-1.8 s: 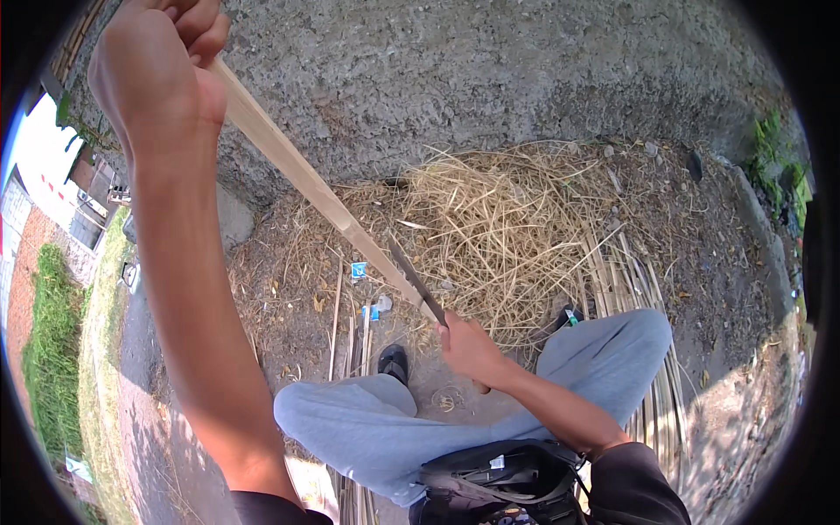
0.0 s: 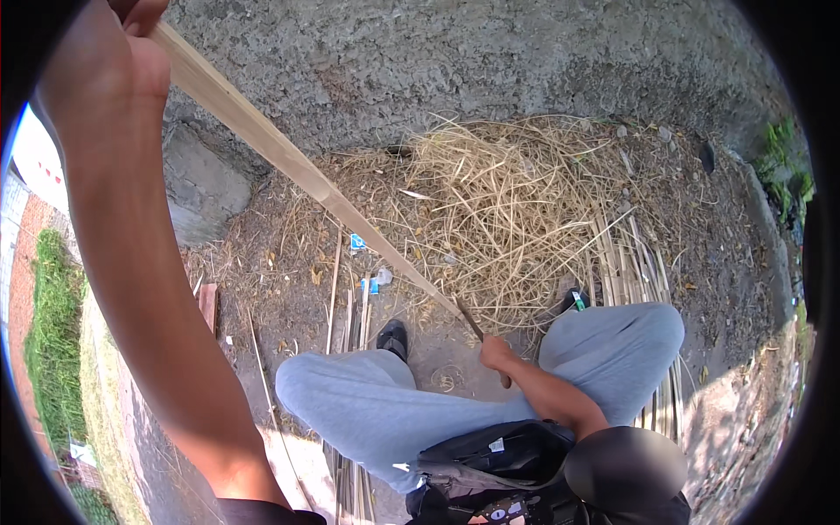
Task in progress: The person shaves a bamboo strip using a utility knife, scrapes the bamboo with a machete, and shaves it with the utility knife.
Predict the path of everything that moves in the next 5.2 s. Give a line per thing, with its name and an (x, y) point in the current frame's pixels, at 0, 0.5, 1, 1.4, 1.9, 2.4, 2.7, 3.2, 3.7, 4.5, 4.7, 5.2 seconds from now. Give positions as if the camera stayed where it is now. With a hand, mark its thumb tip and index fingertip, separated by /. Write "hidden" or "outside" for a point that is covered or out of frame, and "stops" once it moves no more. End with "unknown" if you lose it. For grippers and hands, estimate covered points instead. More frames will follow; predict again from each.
long flat bamboo strip: hidden (300, 214) (126, 183) (281, 202) (438, 240) (454, 253) (449, 251) (457, 243) (473, 242) (476, 247) (475, 247) (563, 233)
machete with curved wooden handle: (476, 331) (475, 335) (464, 321) (542, 234) (628, 218) (656, 221) (651, 220) (637, 226) (630, 230) (643, 229) (642, 228) (648, 189)
right hand: (479, 345)/(483, 337) (486, 353)/(484, 349) (478, 343)/(479, 343) (521, 237)/(520, 252) (620, 194)/(609, 197) (651, 207)/(647, 216) (646, 206)/(641, 211) (641, 207)/(635, 209) (635, 209)/(630, 209) (639, 213)/(634, 212) (639, 212)/(634, 211) (628, 188)/(616, 195)

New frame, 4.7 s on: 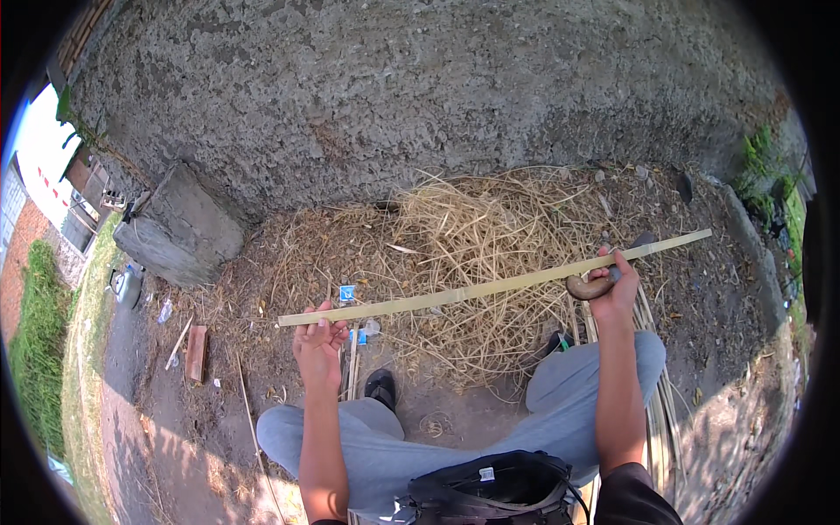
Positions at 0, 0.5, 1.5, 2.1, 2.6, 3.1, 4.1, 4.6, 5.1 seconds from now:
long flat bamboo strip: (462, 294) (542, 275) (476, 176) (486, 205) (379, 91) (341, 306) (340, 304) (354, 307) (346, 308)
machete with curved wooden handle: (621, 265) (618, 227) (489, 211) (518, 236) (726, 365) hidden hidden (496, 439) (483, 444)
left hand: (322, 318)/(310, 307) (377, 298)/(354, 270) (457, 345)/(442, 282) (465, 358)/(474, 349) (305, 248)/(306, 230) (257, 368)/(257, 353) (263, 368)/(263, 357) stops
right hand: (616, 251)/(612, 251) (600, 228)/(590, 237) (463, 285)/(456, 287) (494, 301)/(494, 294) (702, 370)/(700, 373) (575, 479)/(576, 481) (587, 469)/(588, 472) (587, 458)/(587, 462) (587, 450)/(588, 455)

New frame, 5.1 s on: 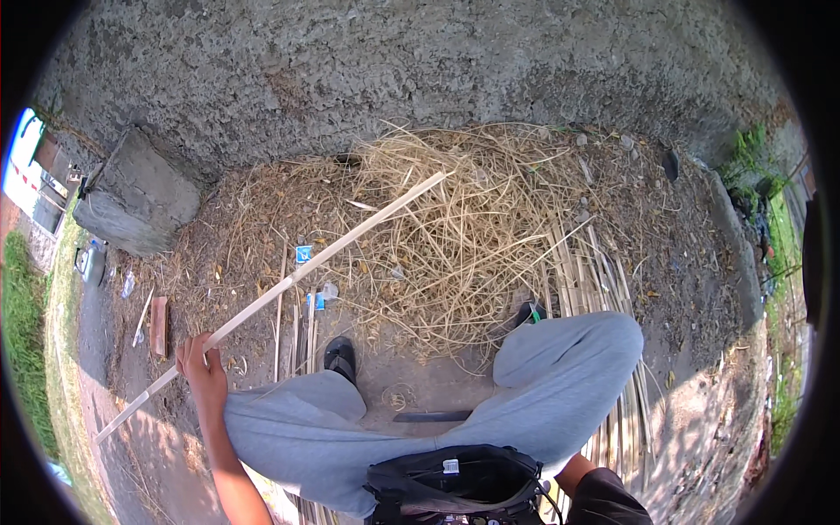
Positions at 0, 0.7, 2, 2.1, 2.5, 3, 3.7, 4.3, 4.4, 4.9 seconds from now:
long flat bamboo strip: (293, 278) (306, 267) (416, 220) (419, 223) (415, 244) (434, 252) (442, 249) (399, 272) (383, 266) (394, 281)
green utility knife: (534, 312) hidden (464, 233) (469, 233) (550, 202) (486, 237) (493, 242) (493, 254) (498, 243) (443, 265)
left hand: (212, 353)/(210, 338) (219, 341)/(215, 330) (327, 366)/(307, 347) (332, 368)/(312, 349) (337, 382)/(320, 362) (340, 375)/(325, 354) (365, 351)/(323, 300) (387, 303)/(400, 317) (372, 297)/(390, 313) (382, 305)/(401, 316)
right hand: (556, 427)/(557, 432) (554, 383)/(555, 388) (417, 233)/(438, 229) (424, 237)/(445, 232) (515, 178)/(529, 176) (444, 226)/(444, 223) (458, 220)/(459, 233) (479, 246)/(472, 240) (486, 250)/(481, 232) (445, 273)/(447, 256)

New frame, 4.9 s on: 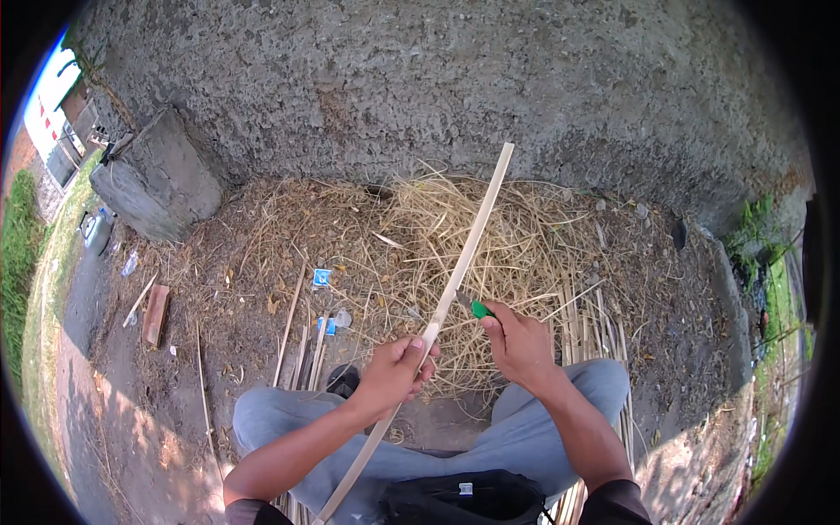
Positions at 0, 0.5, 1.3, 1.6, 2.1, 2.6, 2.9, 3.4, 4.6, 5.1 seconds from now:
long flat bamboo strip: (436, 322) (431, 347) (432, 351) (428, 357) (425, 363) (412, 360) (420, 374) (396, 421) (433, 359) (425, 366)
green utility knife: (486, 314) (480, 339) (465, 354) (466, 361) (459, 367) (444, 361) (480, 335) (528, 305) (485, 347) (467, 363)
left hand: (422, 343)/(436, 355) (420, 362)/(434, 375) (418, 367)/(425, 386) (415, 369)/(422, 388) (412, 373)/(416, 394) (399, 375)/(404, 399) (405, 390)/(406, 411) (374, 437)/(371, 456) (413, 378)/(428, 390) (407, 375)/(420, 390)
right hand: (486, 321)/(488, 305) (473, 348)/(476, 334) (460, 359)/(461, 342) (458, 364)/(459, 349) (450, 372)/(454, 361) (440, 366)/(445, 358) (467, 335)/(473, 333) (519, 304)/(521, 307) (474, 348)/(478, 341) (456, 365)/(466, 364)

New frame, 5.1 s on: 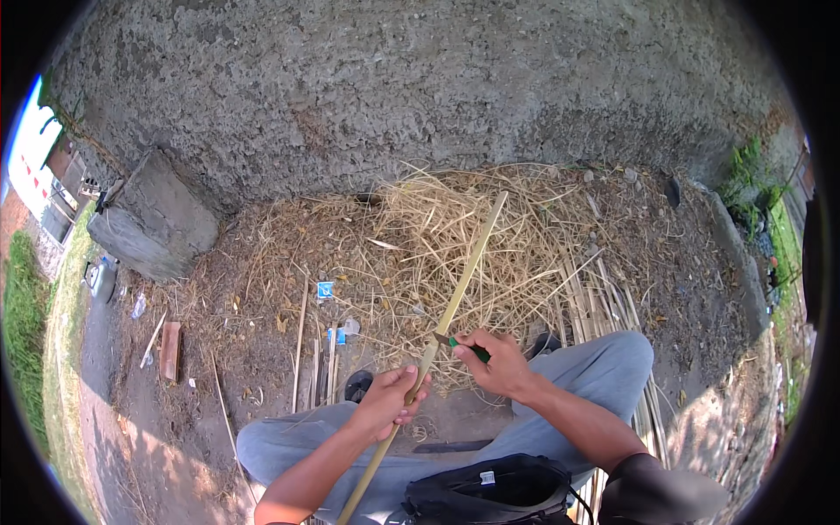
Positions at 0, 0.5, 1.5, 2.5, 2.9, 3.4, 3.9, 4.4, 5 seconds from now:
long flat bamboo strip: (428, 357) (430, 366) (433, 365) (426, 358) (426, 359) (439, 374) (432, 391) (412, 422) (364, 418)
green utility knife: (469, 348) (463, 356) (459, 358) (453, 344) (452, 345) (478, 311) (498, 291) (505, 295) (494, 304)
left hand: (412, 368)/(427, 381) (420, 372)/(425, 392) (442, 409)/(421, 408) (432, 402)/(421, 400) (430, 400)/(417, 399) (439, 415)/(428, 415) (430, 436)/(417, 433) (405, 466)/(398, 461) (368, 462)/(348, 464)
right hand: (458, 351)/(468, 349) (453, 363)/(459, 355) (451, 365)/(454, 354) (447, 348)/(449, 342) (447, 349)/(449, 341) (470, 311)/(472, 305) (488, 292)/(491, 287) (496, 293)/(502, 293) (489, 305)/(495, 304)

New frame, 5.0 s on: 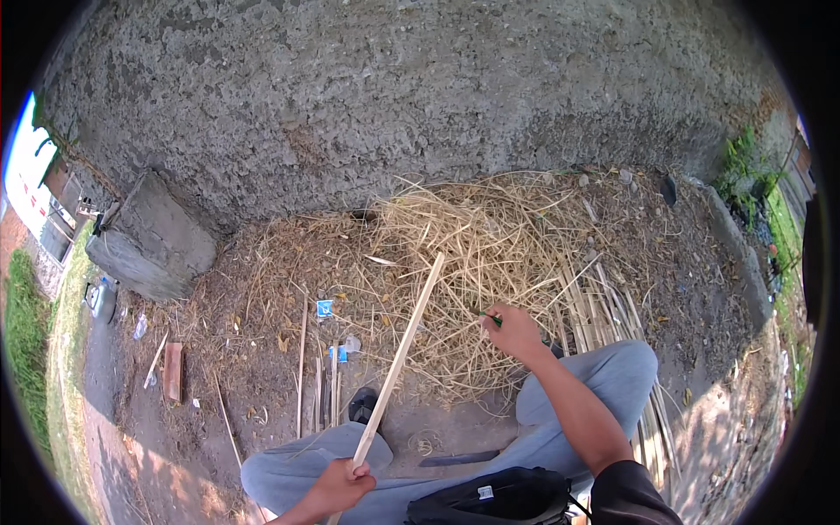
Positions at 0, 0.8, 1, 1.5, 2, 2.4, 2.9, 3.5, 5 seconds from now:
long flat bamboo strip: (367, 437) (426, 374) (424, 376) (419, 382) (440, 333) (450, 349) (488, 312) (427, 385) (425, 380)
green utility knife: (493, 319) (510, 318) (511, 337) (562, 302) (543, 341) (547, 390) (564, 450) (492, 343) (476, 357)
left hand: (373, 480)/(354, 482) (433, 409)/(414, 411) (429, 412)/(416, 410) (425, 416)/(414, 406) (425, 417)/(413, 410) (431, 428)/(420, 419) (529, 405)/(508, 399) (431, 419)/(419, 416) (416, 396)/(428, 404)
right hand: (488, 320)/(494, 319) (505, 315)/(504, 317) (509, 340)/(512, 337) (471, 368)/(476, 350) (462, 394)/(448, 364) (472, 435)/(493, 429) (500, 436)/(503, 412) (485, 342)/(482, 335) (467, 361)/(467, 346)

